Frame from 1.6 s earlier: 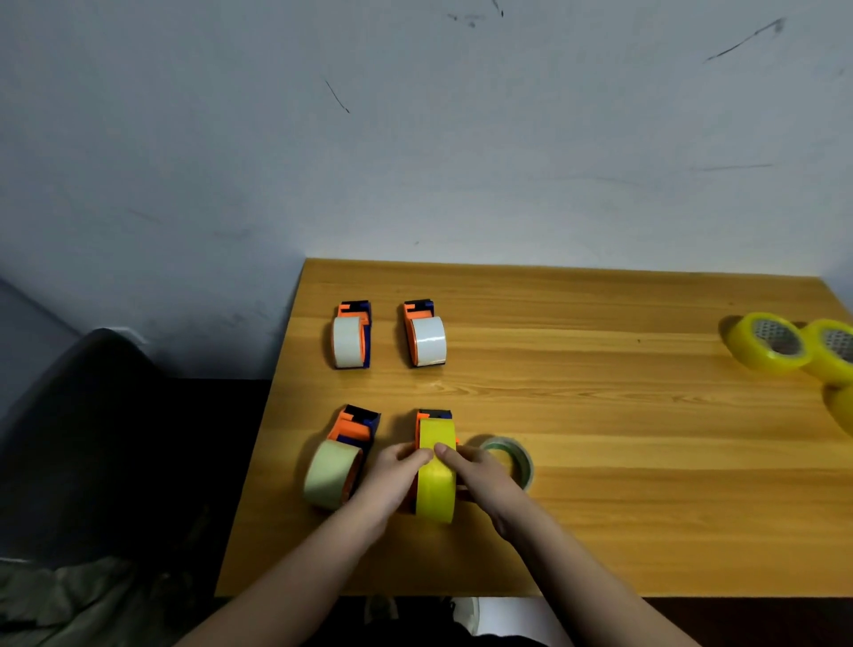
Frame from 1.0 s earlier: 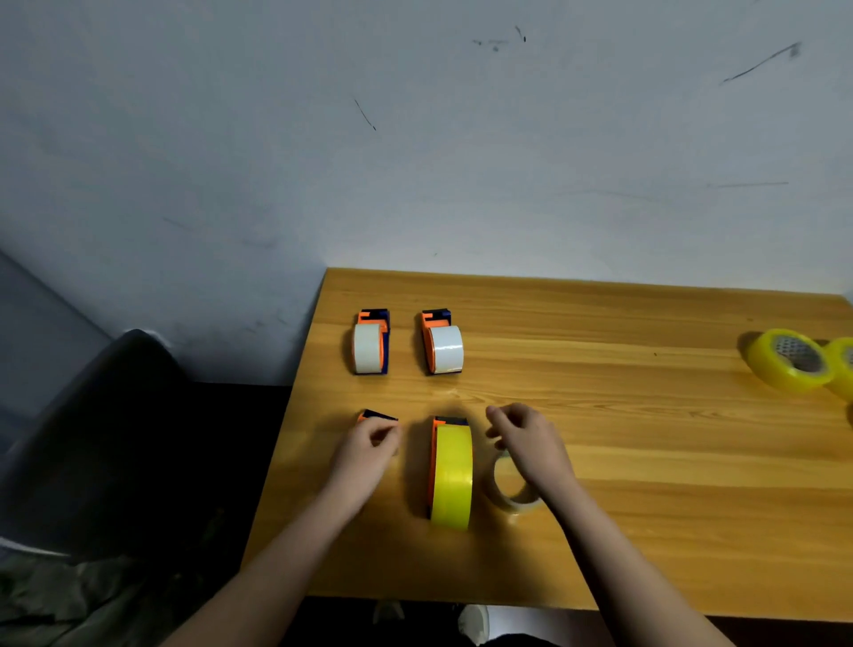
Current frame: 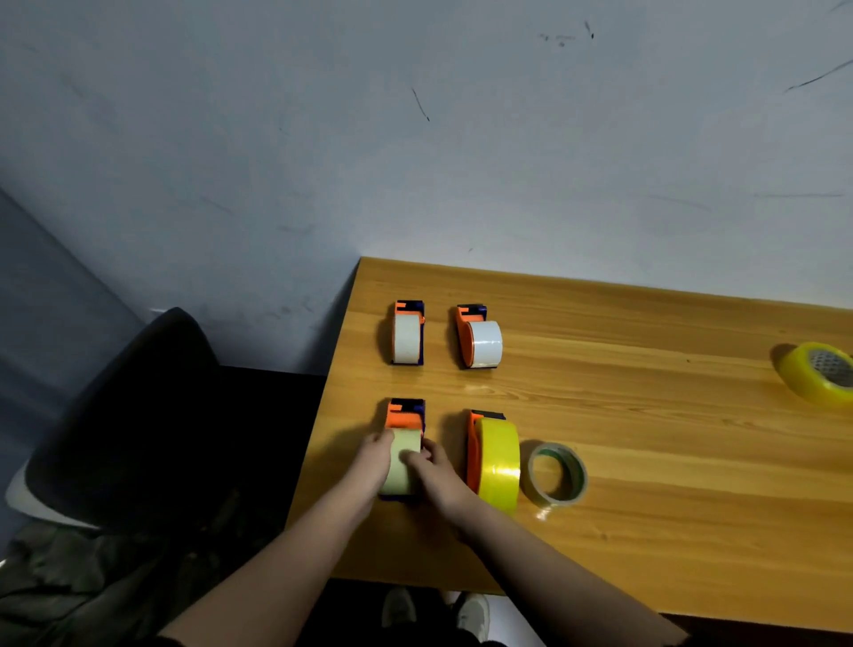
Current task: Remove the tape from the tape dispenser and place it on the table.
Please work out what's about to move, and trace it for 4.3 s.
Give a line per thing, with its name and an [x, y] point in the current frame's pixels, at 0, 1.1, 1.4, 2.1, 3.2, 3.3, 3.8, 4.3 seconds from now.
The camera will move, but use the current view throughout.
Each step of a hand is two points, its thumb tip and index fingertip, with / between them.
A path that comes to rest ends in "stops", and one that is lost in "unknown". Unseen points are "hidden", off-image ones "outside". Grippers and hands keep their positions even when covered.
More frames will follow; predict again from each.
orange and blue tape dispenser: [404, 430] [586, 317] [595, 304] [610, 288] [616, 270] [610, 266] [609, 265] [616, 267]
thin pale tape roll: [401, 462] [520, 361] [524, 353] [531, 342] [533, 328] [528, 325] stops
left hand: [389, 432]/[396, 439] [480, 323]/[509, 325] [488, 308]/[497, 311] [493, 306]/[509, 302] [487, 285]/[516, 285] [485, 272]/[497, 276] [486, 277]/[489, 279] [496, 276]/[523, 284]
right hand: [391, 453]/[410, 441] [521, 360]/[537, 322] [520, 354]/[542, 309] [533, 334]/[549, 296] [517, 330]/[545, 270] [528, 316]/[544, 261] [551, 271]/[489, 291] [557, 275]/[499, 284]

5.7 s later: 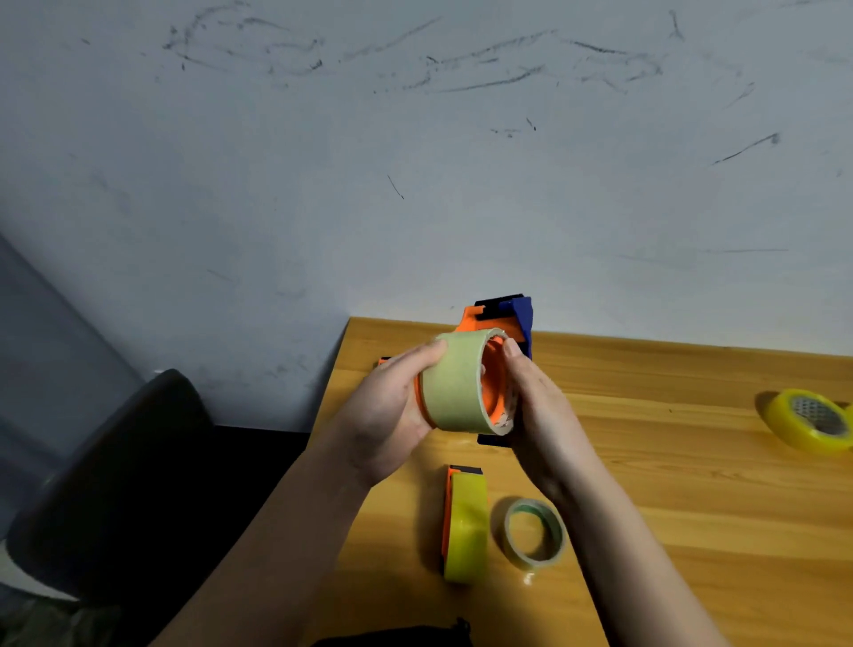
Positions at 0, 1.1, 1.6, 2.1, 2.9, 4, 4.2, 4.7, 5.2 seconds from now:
orange and blue tape dispenser: [494, 334] [462, 382] [402, 335] [414, 342] [451, 331] [435, 329] [439, 328] [443, 329] [423, 346]
thin pale tape roll: [468, 382] [446, 392] [433, 355] [441, 365] [462, 376] [446, 380] [447, 380] [456, 383] [450, 399]
left hand: [448, 340]/[477, 339] [421, 344]/[452, 346] [410, 333]/[426, 319] [405, 340]/[429, 340] [426, 349]/[457, 356] [398, 335]/[424, 366] [400, 336]/[428, 364] [391, 312]/[397, 342] [409, 313]/[421, 322]
right hand: [496, 342]/[463, 339] [475, 359]/[456, 331] [446, 360]/[455, 364] [449, 378]/[461, 369] [462, 381]/[459, 339] [441, 390]/[434, 341] [441, 391]/[440, 336] [451, 414]/[453, 333] [447, 419]/[437, 346]

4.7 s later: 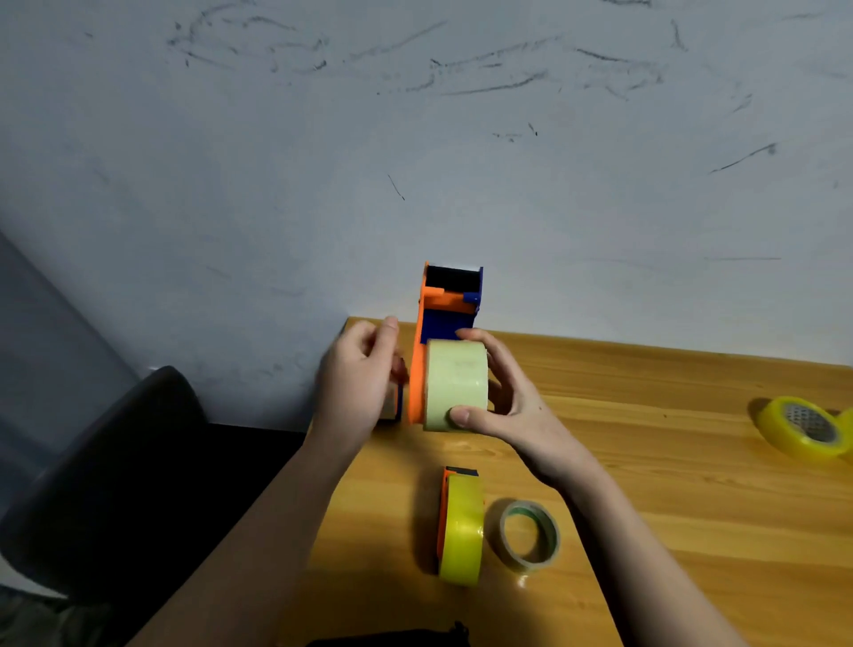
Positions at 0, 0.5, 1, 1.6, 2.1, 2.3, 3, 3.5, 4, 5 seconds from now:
orange and blue tape dispenser: [444, 331] [423, 347] [420, 351] [446, 324] [444, 326] [448, 326] [449, 330] [405, 354] [413, 394] [379, 505]
thin pale tape roll: [456, 384] [450, 401] [448, 403] [462, 379] [453, 385] [457, 385] [456, 390] [479, 385] [452, 405] [495, 435]
left hand: [391, 313]/[397, 343] [410, 314]/[421, 323] [401, 312]/[408, 314] [399, 326]/[423, 332] [412, 335]/[412, 355] [413, 331]/[418, 354] [399, 336]/[417, 355] [368, 331]/[384, 347] [393, 372]/[397, 376] [365, 484]/[351, 488]
right hand: [450, 415]/[453, 335] [447, 420]/[437, 348] [443, 423]/[440, 353] [451, 400]/[465, 328] [446, 391]/[457, 335] [448, 398]/[461, 335] [458, 406]/[479, 334] [481, 387]/[482, 332] [448, 393]/[451, 353] [489, 414]/[502, 408]

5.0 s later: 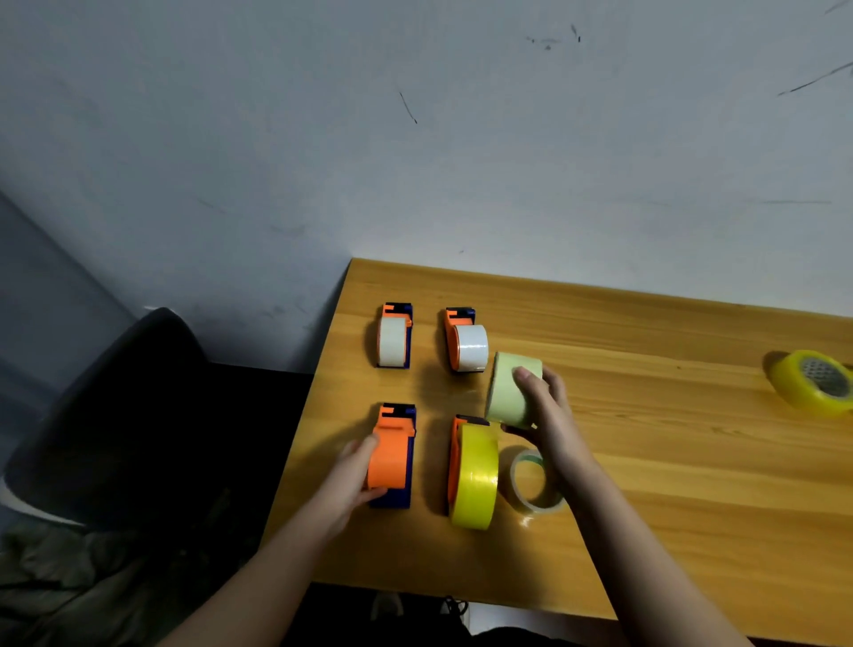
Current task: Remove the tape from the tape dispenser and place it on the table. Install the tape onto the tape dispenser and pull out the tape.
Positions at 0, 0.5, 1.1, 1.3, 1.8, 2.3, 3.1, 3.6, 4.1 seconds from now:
thin pale tape roll: [514, 390] [532, 401] [534, 409] [532, 411] [531, 411] [533, 419] stops
left hand: [378, 434]/[363, 436] [381, 441]/[363, 436] [380, 448]/[384, 444] [380, 449]/[377, 444] [385, 445]/[377, 444] [407, 357]/[396, 339] [682, 383]/[662, 362] [811, 413]/[793, 389] outside/[852, 403]
right hand: [512, 369]/[523, 362] [517, 380]/[545, 372] [509, 417]/[540, 387] [506, 420]/[541, 387] [501, 418]/[547, 383] [535, 373]/[551, 354] [763, 409]/[768, 389] outside outside

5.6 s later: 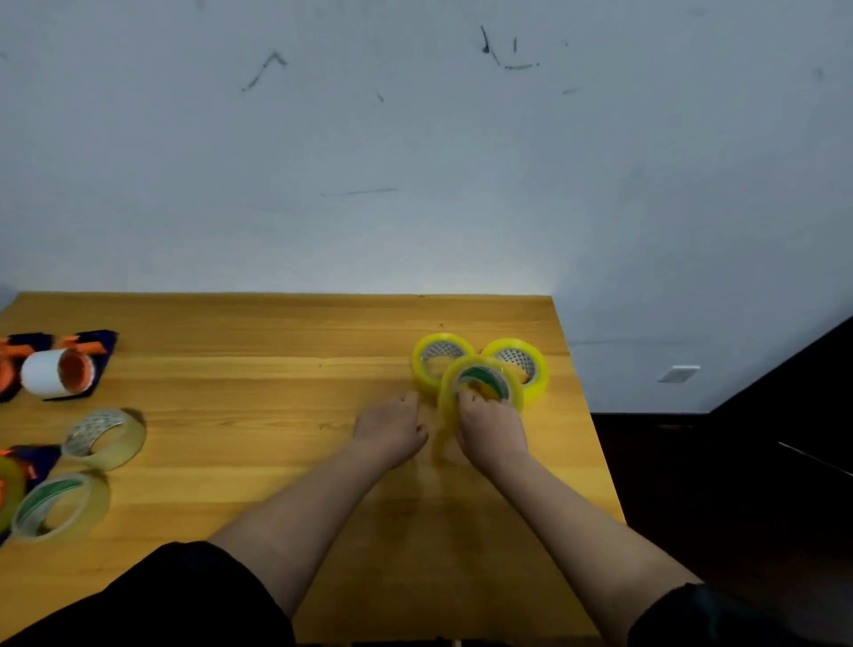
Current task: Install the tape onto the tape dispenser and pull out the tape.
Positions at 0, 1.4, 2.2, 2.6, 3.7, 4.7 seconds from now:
thick yellow tape roll with green core: [481, 391] [159, 366] [20, 392] outside outside outside
left hand: [426, 417]/[413, 400] [10, 401]/[8, 383] outside outside outside outside
right hand: [467, 411]/[464, 401] [92, 393]/[116, 363] outside outside outside outside

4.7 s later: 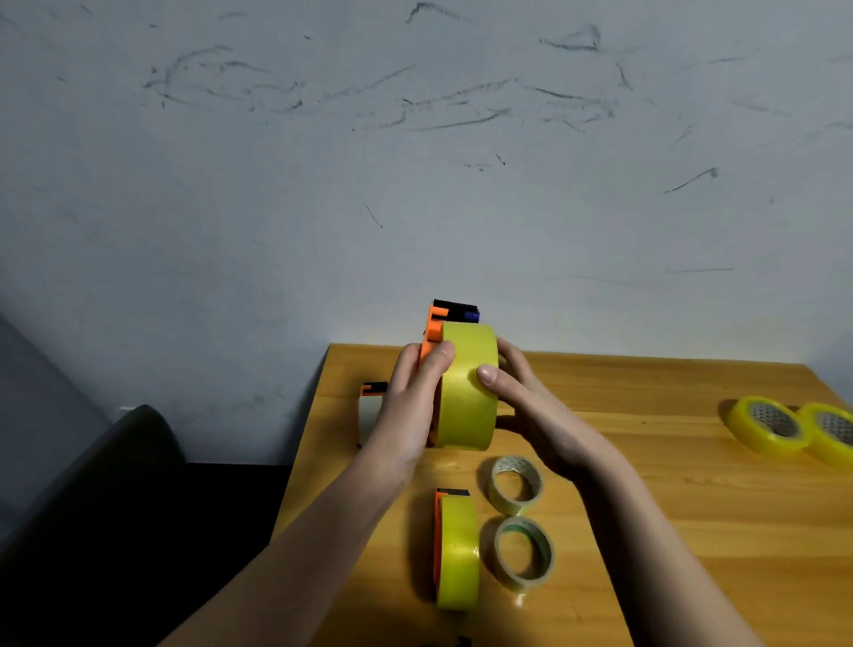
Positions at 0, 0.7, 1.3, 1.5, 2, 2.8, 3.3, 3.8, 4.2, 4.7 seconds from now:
orange and blue tape dispenser: [440, 344] [451, 349] [461, 350] [462, 349] [471, 348] [450, 329] [447, 332] [444, 341] [446, 336] [438, 339]
thick yellow tape roll with green core: [467, 384] [442, 388] [443, 383] [444, 383] [454, 383] [458, 377] [462, 384] [456, 393] stops
left hand: [447, 344]/[461, 340] [435, 363]/[452, 382] [428, 360]/[484, 389] [431, 350]/[483, 399] [429, 352]/[495, 387] [421, 333]/[463, 341] [424, 356]/[457, 344] [415, 366]/[437, 324] [420, 363]/[440, 323] [419, 368]/[446, 337]
right hand: [474, 370]/[472, 330] [436, 407]/[467, 324] [428, 444]/[481, 312] [427, 443]/[484, 311] [428, 443]/[495, 315] [441, 365]/[457, 293] [449, 369]/[460, 307] [440, 385]/[456, 317] [451, 376]/[463, 316] [444, 376]/[459, 319]

